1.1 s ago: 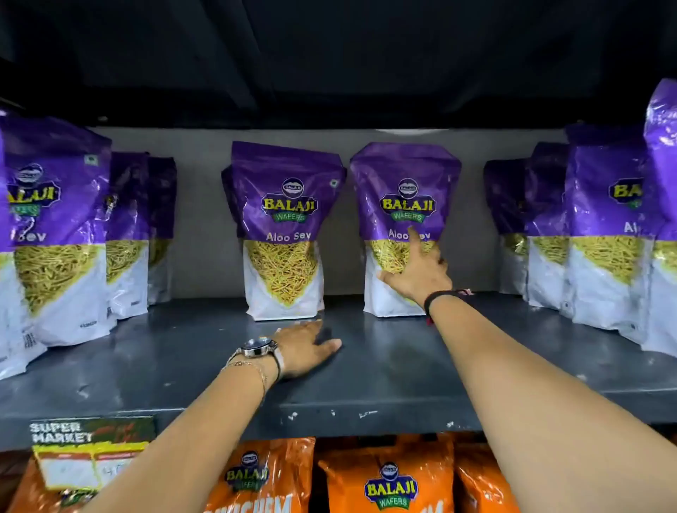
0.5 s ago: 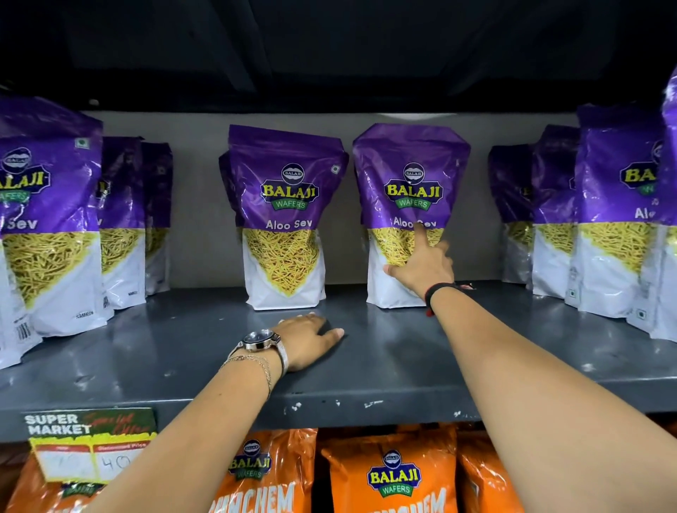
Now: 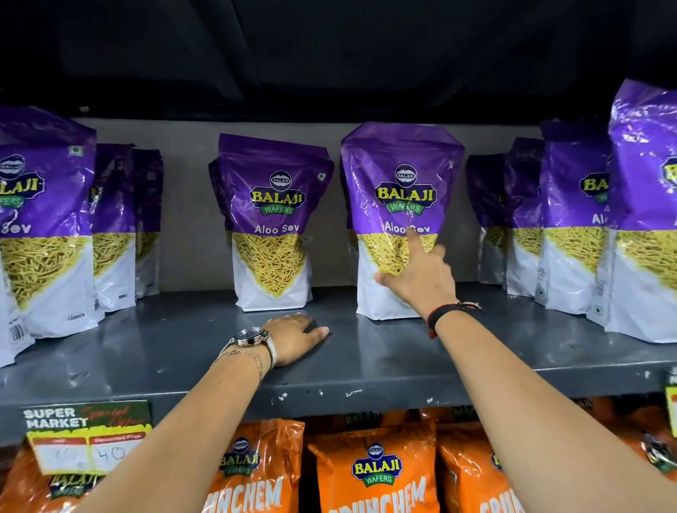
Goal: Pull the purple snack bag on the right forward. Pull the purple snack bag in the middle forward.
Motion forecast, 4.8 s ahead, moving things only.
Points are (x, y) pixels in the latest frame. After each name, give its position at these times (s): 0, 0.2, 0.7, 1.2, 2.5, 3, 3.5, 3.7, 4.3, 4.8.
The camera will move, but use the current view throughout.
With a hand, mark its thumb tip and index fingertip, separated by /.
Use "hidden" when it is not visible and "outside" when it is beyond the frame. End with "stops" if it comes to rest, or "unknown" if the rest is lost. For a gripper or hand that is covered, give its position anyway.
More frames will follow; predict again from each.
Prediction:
purple Balaji Aloo Sev bag: (400, 220) (403, 220) (416, 220) (432, 220) (447, 223) stops
purple Balaji Aloo Sev bag: (273, 223) (273, 223) (273, 223) (273, 223) (267, 224) (275, 223) (264, 224) (260, 223) (248, 225) (236, 227)
left hand: (328, 326)/(313, 317) (328, 326)/(313, 315) (329, 325)/(315, 312) (328, 325)/(314, 321) (195, 327)/(188, 326) (198, 329)/(190, 322) (197, 330)/(188, 318) (193, 327)/(188, 318) (194, 327)/(191, 322) (194, 328)/(192, 325)
right hand: (378, 274)/(410, 227) (379, 276)/(414, 226) (386, 283)/(429, 226) (398, 293)/(446, 226) (226, 256)/(265, 211) (242, 266)/(276, 220) (226, 274)/(265, 218) (217, 278)/(260, 216) (193, 289)/(247, 214) (167, 297)/(234, 212)

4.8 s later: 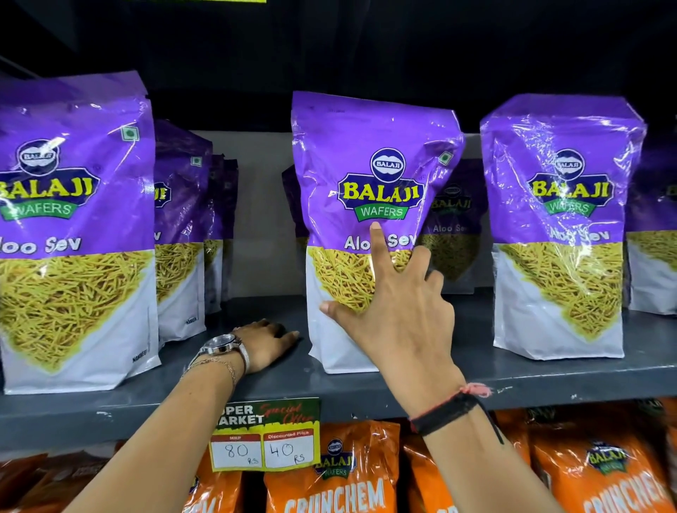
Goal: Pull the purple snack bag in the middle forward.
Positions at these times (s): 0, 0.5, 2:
right hand: (318, 300)/(377, 219) (315, 310)/(380, 217) (319, 316)/(375, 227)

